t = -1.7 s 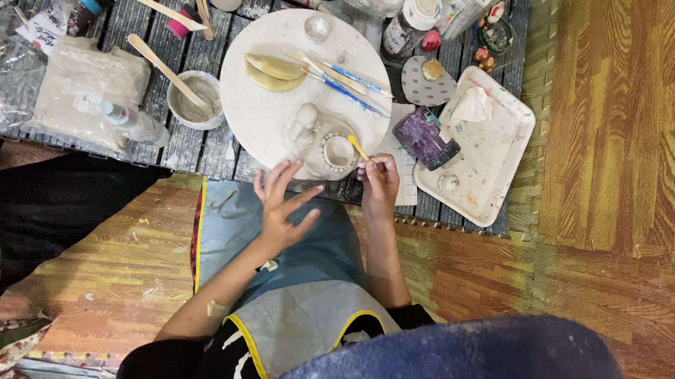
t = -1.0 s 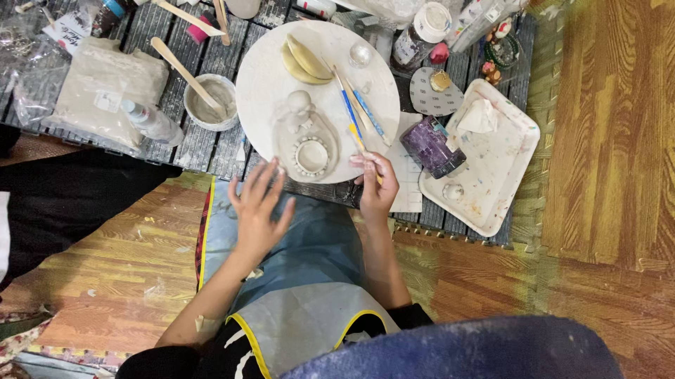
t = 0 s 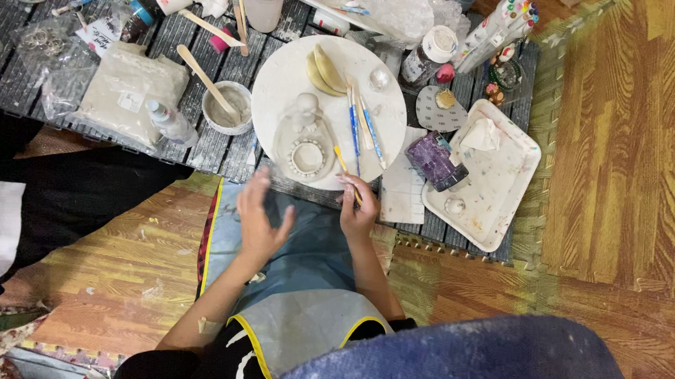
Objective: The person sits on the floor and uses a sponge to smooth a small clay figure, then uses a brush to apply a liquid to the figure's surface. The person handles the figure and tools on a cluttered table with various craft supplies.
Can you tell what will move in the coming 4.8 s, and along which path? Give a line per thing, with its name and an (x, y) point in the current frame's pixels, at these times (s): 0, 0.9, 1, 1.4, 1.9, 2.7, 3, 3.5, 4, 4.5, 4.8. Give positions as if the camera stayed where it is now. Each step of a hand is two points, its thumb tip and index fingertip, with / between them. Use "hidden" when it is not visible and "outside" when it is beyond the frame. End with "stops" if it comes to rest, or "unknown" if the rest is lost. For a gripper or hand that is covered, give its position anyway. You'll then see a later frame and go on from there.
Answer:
round white turntable: (329, 112) (329, 112) (329, 112) (333, 112) (333, 113) (333, 113) (331, 115) (334, 118) stops
yellow sculpting tool: (347, 173) (352, 173) (351, 175) (354, 174) (353, 175) (360, 176) (371, 162) (366, 168) (379, 204) (376, 192) (363, 188)
left hand: (292, 208)/(267, 179) (281, 195)/(261, 165) (284, 185)/(261, 148) (303, 204)/(282, 167) (315, 239)/(325, 224) (288, 194)/(279, 166) (293, 208)/(291, 184) (312, 218)/(314, 207) (345, 222)/(343, 215) (319, 207)/(317, 185) (320, 214)/(326, 192)
right hand: (349, 185)/(347, 175) (352, 185)/(351, 177) (352, 186)/(351, 178) (354, 186)/(353, 177) (352, 186)/(351, 177) (353, 191)/(359, 174) (371, 190)/(372, 164) (383, 191)/(368, 164) (364, 215)/(374, 204) (365, 190)/(365, 185) (350, 183)/(352, 179)

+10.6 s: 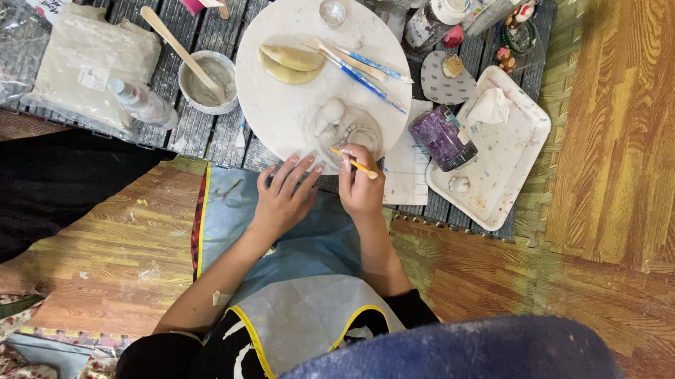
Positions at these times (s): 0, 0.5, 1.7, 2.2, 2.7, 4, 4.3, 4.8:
yellow sculpting tool: (355, 162) (365, 163) (404, 178) (376, 174) stops
left hand: (311, 191)/(318, 170) (328, 191)/(315, 154) (316, 202)/(324, 194) (316, 195)/(326, 174) stops
right hand: (344, 156)/(347, 149) (356, 159)/(356, 147) (390, 170)/(394, 166) (365, 168)/(364, 162) stops

